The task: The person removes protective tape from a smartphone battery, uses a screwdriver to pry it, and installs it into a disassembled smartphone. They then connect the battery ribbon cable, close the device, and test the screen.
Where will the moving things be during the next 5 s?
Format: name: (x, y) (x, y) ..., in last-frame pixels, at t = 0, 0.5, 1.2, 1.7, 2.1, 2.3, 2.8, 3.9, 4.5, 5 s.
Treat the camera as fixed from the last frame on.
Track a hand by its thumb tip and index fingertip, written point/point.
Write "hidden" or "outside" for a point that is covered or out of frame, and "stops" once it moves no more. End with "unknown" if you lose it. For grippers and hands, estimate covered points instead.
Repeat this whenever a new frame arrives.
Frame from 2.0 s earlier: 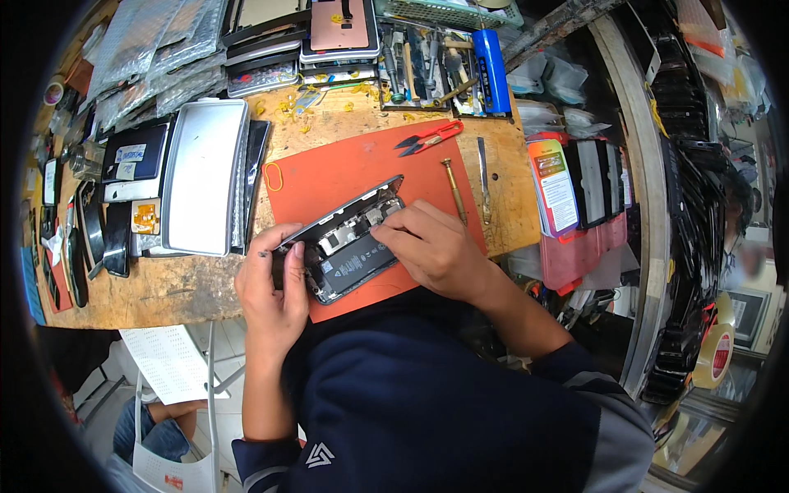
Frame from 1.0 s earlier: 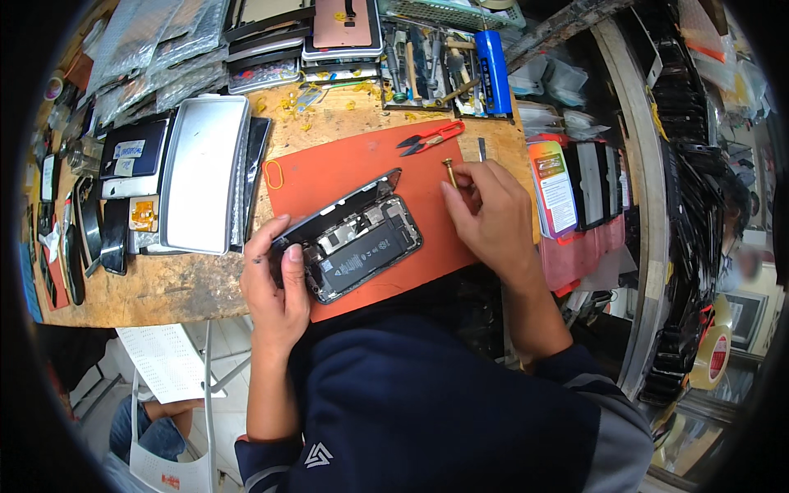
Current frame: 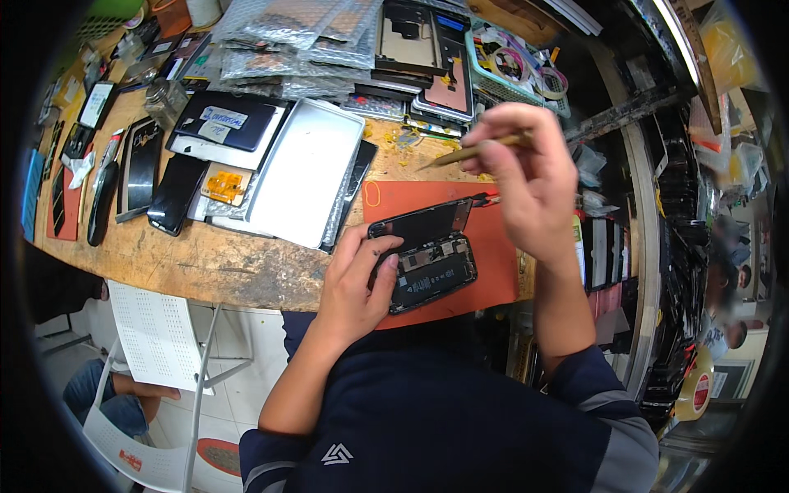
brass screwdriver: (475, 150) (323, 155) (351, 154) (457, 225) (460, 230) (460, 230) (463, 228) (464, 233) stops
right hand: (480, 144)/(480, 123) (328, 142)/(326, 128) (358, 142)/(357, 126) (460, 208)/(457, 191) (459, 216)/(458, 199) (462, 217)/(457, 197) (463, 214)/(461, 196) (464, 222)/(462, 201) stops

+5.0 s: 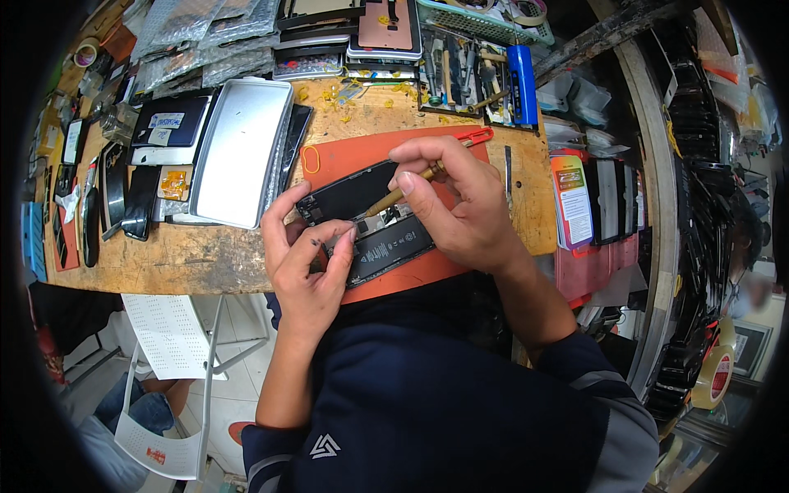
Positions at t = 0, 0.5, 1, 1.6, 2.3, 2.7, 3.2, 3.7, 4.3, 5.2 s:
right hand: (403, 182)/(398, 155) (402, 184)/(399, 156) (404, 186)/(398, 157) (403, 193)/(398, 167) (401, 188)/(396, 161) (400, 190)/(394, 163) (424, 206)/(411, 186) (416, 208)/(404, 187) (407, 236)/(397, 199) (410, 221)/(397, 175)

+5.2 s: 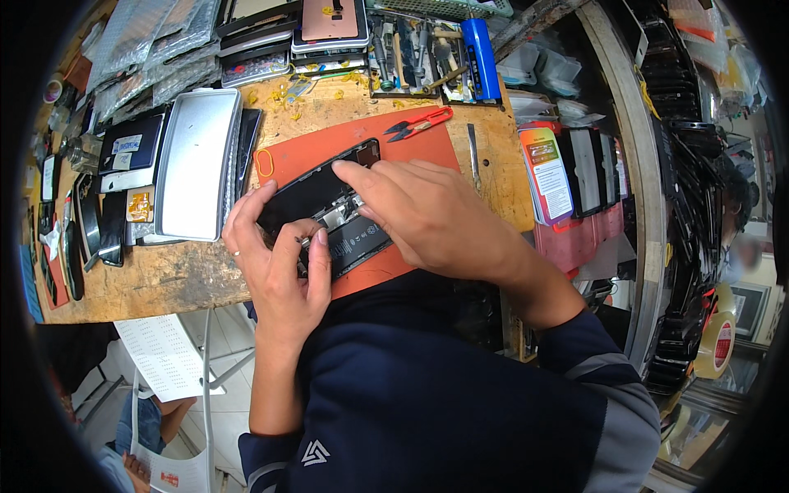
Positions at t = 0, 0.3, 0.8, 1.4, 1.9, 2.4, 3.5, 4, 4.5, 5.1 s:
right hand: (368, 214)/(348, 168) (381, 208)/(360, 165) (377, 224)/(338, 187) (379, 210)/(354, 161) (379, 214)/(348, 168) (377, 216)/(347, 169) (377, 218)/(348, 170) (380, 215)/(349, 170) (384, 207)/(353, 171) (365, 232)/(329, 203)

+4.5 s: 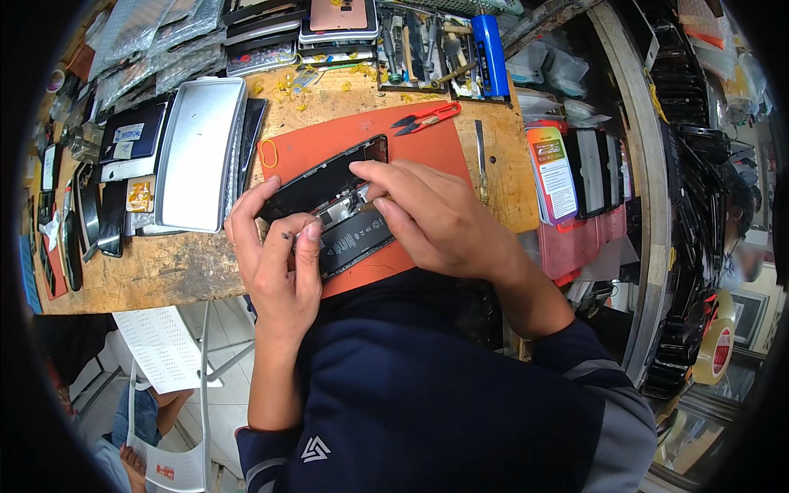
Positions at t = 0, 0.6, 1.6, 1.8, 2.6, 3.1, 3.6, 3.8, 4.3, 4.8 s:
right hand: (389, 201)/(359, 163) (370, 226)/(334, 196) (383, 201)/(350, 165) (379, 204)/(348, 166) (372, 207)/(338, 173) (371, 207)/(336, 173) (370, 208)/(335, 174) (370, 210)/(335, 175) (370, 207)/(335, 172) (373, 207)/(339, 169)

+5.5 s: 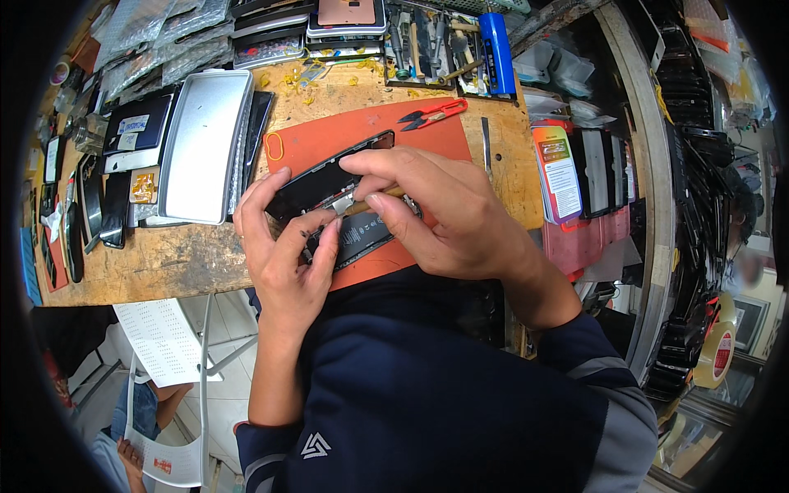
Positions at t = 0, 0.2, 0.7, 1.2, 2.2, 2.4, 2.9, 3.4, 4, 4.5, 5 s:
black smartphone: (339, 203) (339, 204) (342, 205) (340, 204) (336, 210) (358, 219) stops
left hand: (328, 227)/(323, 213) (330, 228)/(323, 214) (301, 215)/(306, 196) (297, 212)/(298, 189) (273, 209)/(259, 176) (307, 226)/(296, 207) (341, 276)/(314, 203) (354, 251)/(324, 184) (361, 245)/(334, 184) stops
right hand: (380, 197)/(350, 161) (380, 197)/(350, 162) (397, 178)/(377, 145) (384, 182)/(361, 151) (371, 188)/(339, 144) (442, 132)/(430, 71) (426, 140)/(425, 116) unknown

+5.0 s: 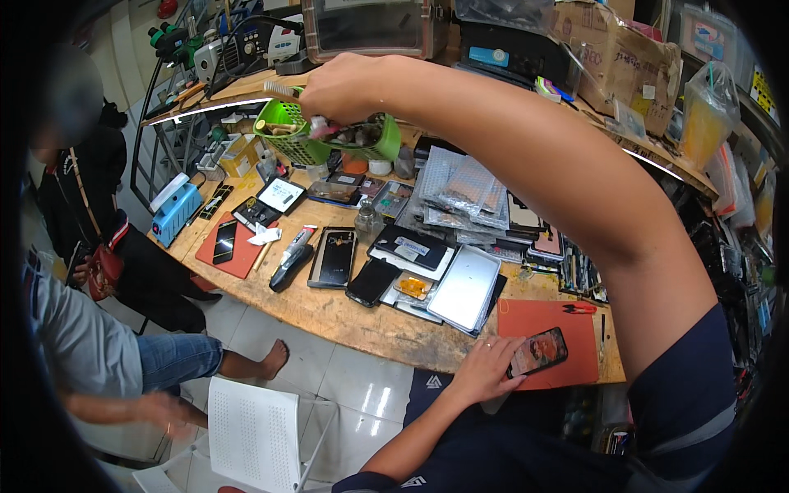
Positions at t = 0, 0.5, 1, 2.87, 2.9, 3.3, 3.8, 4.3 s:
blue and grey marker pen: hidden (316, 77) (532, 385) (568, 386) stops
small blue pen cap: hidden hidden (509, 383) (489, 351) stops
left hand: (522, 376)/(522, 335) (517, 376)/(515, 337) (517, 394)/(510, 393) (510, 359)/(488, 357) stops
right hand: (331, 130)/(325, 121) (319, 54)/(310, 48) (557, 383)/(560, 371) (549, 379)/(555, 371) stops

